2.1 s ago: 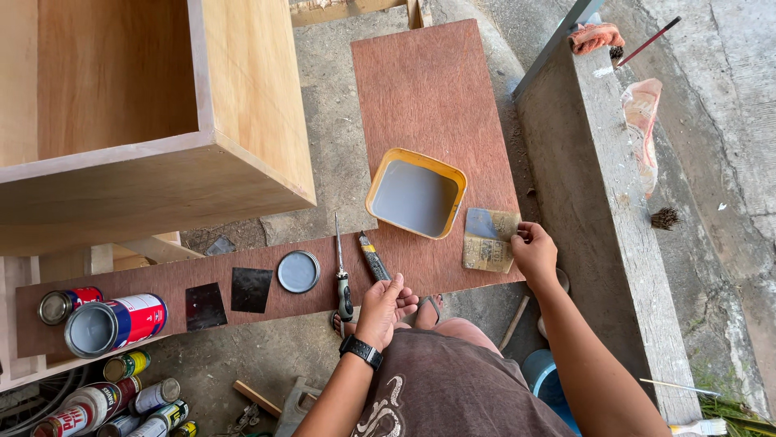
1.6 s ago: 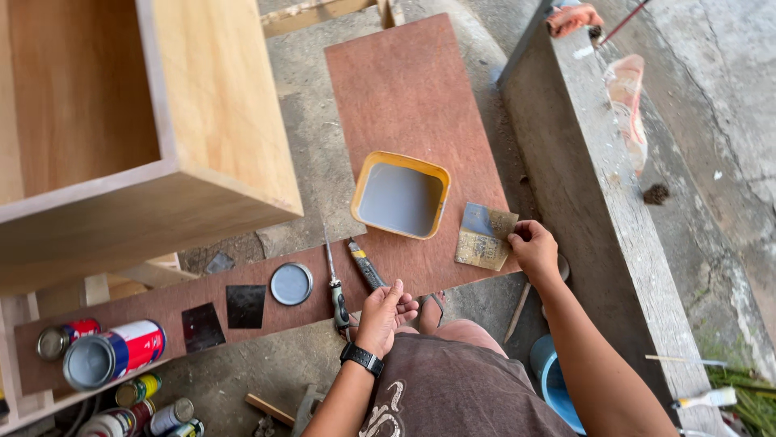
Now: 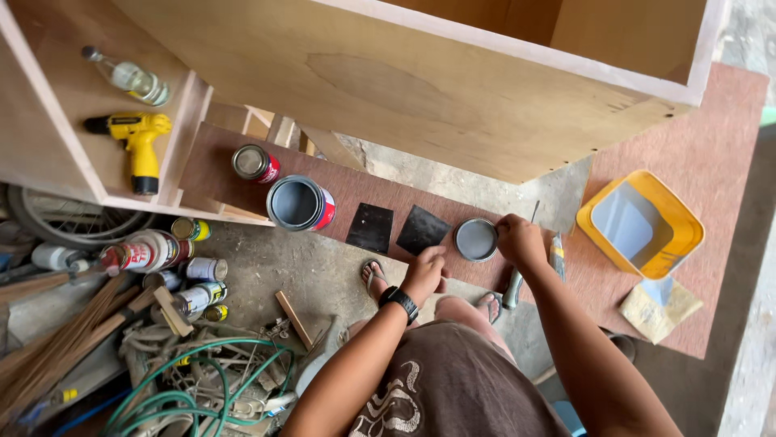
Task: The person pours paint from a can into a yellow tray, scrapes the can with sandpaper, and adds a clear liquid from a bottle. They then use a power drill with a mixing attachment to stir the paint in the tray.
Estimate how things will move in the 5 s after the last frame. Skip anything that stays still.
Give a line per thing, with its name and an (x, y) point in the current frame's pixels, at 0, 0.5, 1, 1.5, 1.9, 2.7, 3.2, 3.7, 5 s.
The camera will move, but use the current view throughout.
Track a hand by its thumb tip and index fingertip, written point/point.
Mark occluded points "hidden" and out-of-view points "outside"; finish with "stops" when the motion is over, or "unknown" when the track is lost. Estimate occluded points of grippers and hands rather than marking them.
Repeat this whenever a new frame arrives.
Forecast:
paint-stained folded sandpaper: (660, 308) (660, 308) (660, 308) (660, 308) (660, 308) (660, 308) (660, 308) (660, 308) (480, 239)
round metal paint can lid: (477, 239) (474, 237) (453, 212) (377, 170) (315, 152) (305, 180) (314, 181) (303, 183) (295, 191)
large red, white and blue paint can: (302, 204) (302, 204) (302, 204) (302, 204) (308, 198) (325, 187) (319, 185) (312, 185) (309, 192)
left hand: (444, 258)/(447, 252) (444, 253)/(448, 240) (420, 232)/(425, 218) (329, 236)/(280, 220) (330, 215)/(277, 186) (331, 213)/(293, 168) (295, 186)/(278, 175) (327, 193)/(293, 169) (361, 256)/(329, 240)
right hand: (502, 227)/(499, 225) (497, 228)/(496, 229) (478, 201)/(475, 201) (407, 167)/(405, 166) (354, 158)/(349, 154) (307, 193)/(309, 196) (326, 199)/(320, 201) (533, 234)/(537, 226) (489, 235)/(483, 225)

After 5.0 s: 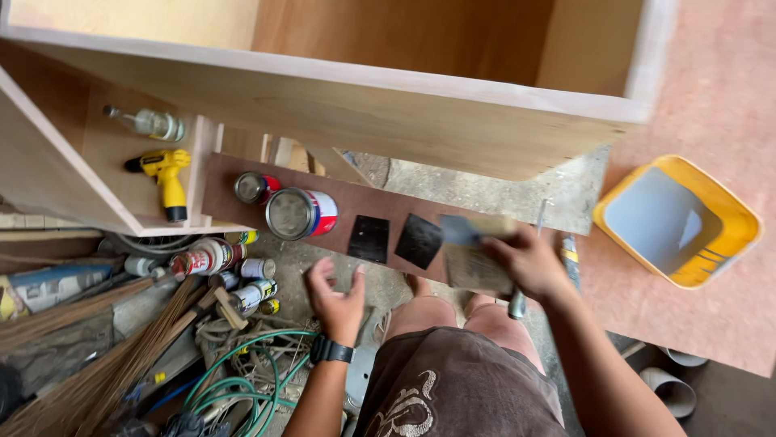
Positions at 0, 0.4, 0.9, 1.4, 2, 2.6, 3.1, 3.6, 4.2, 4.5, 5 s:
paint-stained folded sandpaper: (477, 249) (363, 200) (340, 195) (348, 209) (344, 219) (342, 223) (340, 204) (335, 208) (599, 279) (635, 321) (655, 312)
left hand: (359, 270)/(325, 258) (331, 231)/(261, 206) (309, 251)/(255, 199) (319, 247)/(255, 206) (322, 246)/(260, 206) (325, 244)/(260, 204) (310, 250)/(255, 197) (308, 251)/(254, 196) (328, 234)/(263, 216) (334, 249)/(280, 238) (360, 263)/(315, 258)
right hand: (482, 247)/(477, 235) (364, 198)/(358, 191) (340, 186)/(325, 177) (351, 204)/(341, 190) (350, 218)/(334, 201) (345, 218)/(336, 203) (349, 200)/(341, 191) (339, 203)/(325, 191) (619, 291)/(624, 260) (652, 335)/(654, 312) (679, 319)/(700, 314)

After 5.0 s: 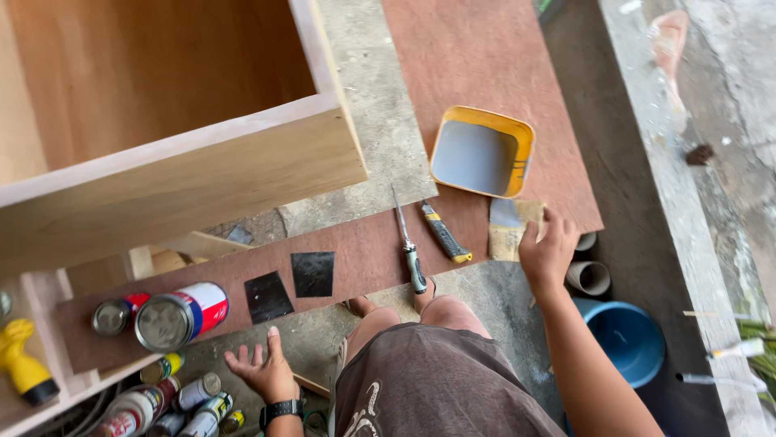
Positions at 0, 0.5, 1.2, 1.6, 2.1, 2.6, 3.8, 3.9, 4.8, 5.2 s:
paint-stained folded sandpaper: (514, 228) (490, 232) stops
round metal paint can lid: (164, 323) (164, 323) (188, 314) (195, 309) (193, 310) (192, 316) (195, 297) (193, 299) (183, 306) (188, 301)
large red, white and blue paint can: (183, 316) (183, 316) (196, 314) (203, 308) (202, 309) (201, 313) (204, 297) (202, 298) stops
long screwdriver with grey-black handle: (407, 245) (403, 240) (71, 311) (54, 325) (50, 326) (67, 325) (111, 337) (110, 332) (49, 325) (59, 306)
left hand: (272, 331)/(227, 353) (207, 371)/(199, 377) (177, 318)/(168, 320) (190, 314)/(175, 316) (191, 315)/(170, 318) (189, 316)/(169, 319) (193, 302)/(176, 305) (188, 305)/(174, 307) (185, 313)/(168, 315) (192, 311)/(170, 315)
right hand: (534, 223)/(544, 212) (405, 248)/(413, 224) (124, 310)/(106, 295) (110, 316)/(90, 304) (112, 317)/(87, 311) (124, 319)/(101, 313) (160, 319)/(146, 313) (165, 320)/(146, 313) (111, 310)/(84, 305) (114, 298)/(89, 289)

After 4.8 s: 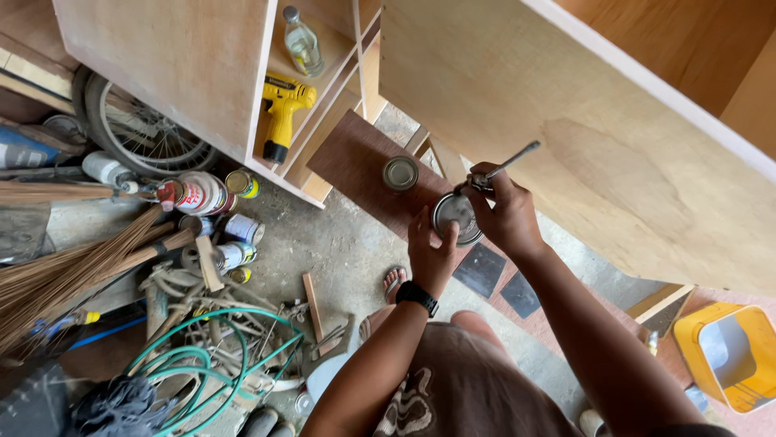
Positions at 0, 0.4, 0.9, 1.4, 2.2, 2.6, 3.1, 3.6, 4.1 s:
long screwdriver with grey-black handle: (491, 175) (526, 179) (523, 199) (522, 241) (513, 182) (485, 184) (469, 191) (552, 247) (529, 266)
left hand: (454, 225)/(427, 207) (453, 226)/(427, 208) (452, 227)/(427, 208) (440, 224)/(426, 206) (448, 225)/(428, 202) (448, 224)/(429, 202) (447, 225)/(427, 203) (473, 247)/(439, 192) (459, 245)/(468, 171)
right hand: (470, 188)/(475, 170) (492, 187)/(503, 170) (498, 211)/(505, 194) (488, 244)/(497, 225) (471, 193)/(482, 174) (461, 196)/(467, 179) (445, 207)/(450, 188) (523, 264)/(528, 246) (525, 299)/(533, 277)

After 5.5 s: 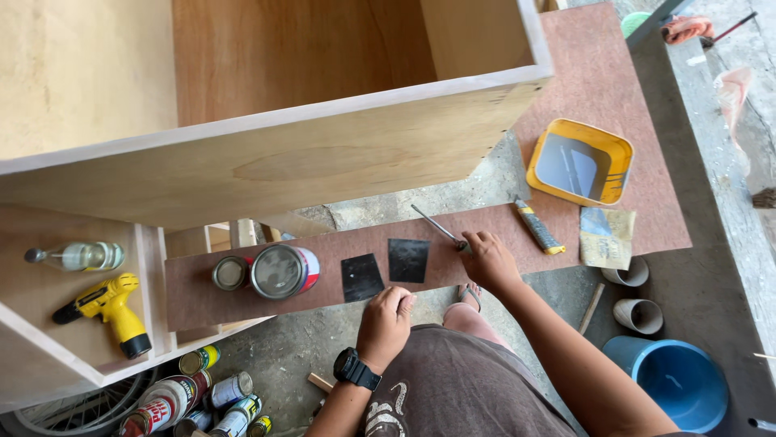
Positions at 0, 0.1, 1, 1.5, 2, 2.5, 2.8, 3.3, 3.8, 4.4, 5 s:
clear glass bottle with yellow label: (80, 256) (80, 256) (80, 256) (80, 256) (80, 256) (75, 274) (71, 292) (414, 280) (566, 301) (557, 299) (521, 312)
left hand: (410, 296)/(409, 303) (421, 298)/(429, 296) (421, 307)/(422, 304) (347, 371)/(348, 362) (226, 363)/(233, 352) (196, 376)/(206, 368) (155, 346)/(114, 340) (437, 281)/(424, 267) (583, 271)/(588, 284) (550, 244)/(573, 264) (499, 255)/(526, 270)
right hand: (461, 255)/(464, 233) (468, 249)/(468, 239) (421, 271)/(413, 277) (330, 329)/(330, 331) (98, 273)/(97, 250) (74, 262)/(60, 246) (74, 293)/(70, 282) (417, 278)/(415, 252) (567, 267)/(594, 263) (581, 264)/(555, 233) (535, 277)/(509, 246)

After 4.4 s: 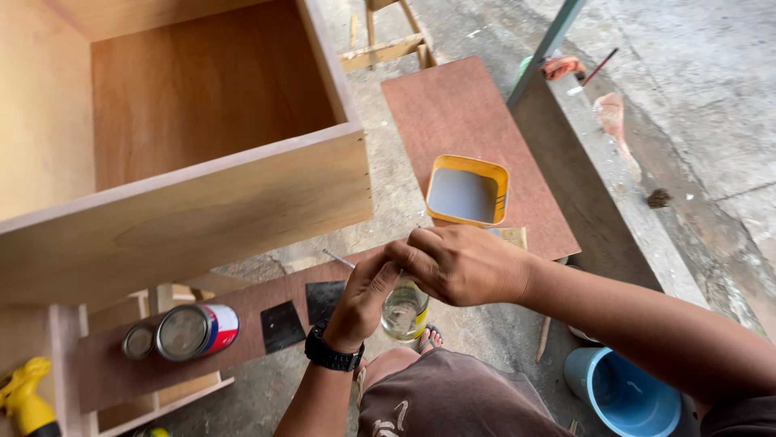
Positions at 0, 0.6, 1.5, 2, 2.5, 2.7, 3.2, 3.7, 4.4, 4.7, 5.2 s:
clear glass bottle with yellow label: (405, 308) (376, 326) (360, 300) (422, 271) (506, 234) (518, 219) (524, 199) (511, 191) (502, 191) stops
left hand: (391, 259)/(417, 275) (351, 276)/(385, 286) (381, 286)/(370, 294) (444, 257)/(432, 263) (444, 273)/(442, 265) (429, 266)/(442, 263) (460, 262)/(462, 261) (457, 269)/(458, 268) stops
right hand: (410, 272)/(390, 249) (369, 289)/(352, 266) (411, 272)/(405, 271) (418, 307)/(423, 258) (491, 259)/(503, 214) (511, 244)/(516, 205) (531, 221)/(523, 188) (523, 212)/(512, 182) stops

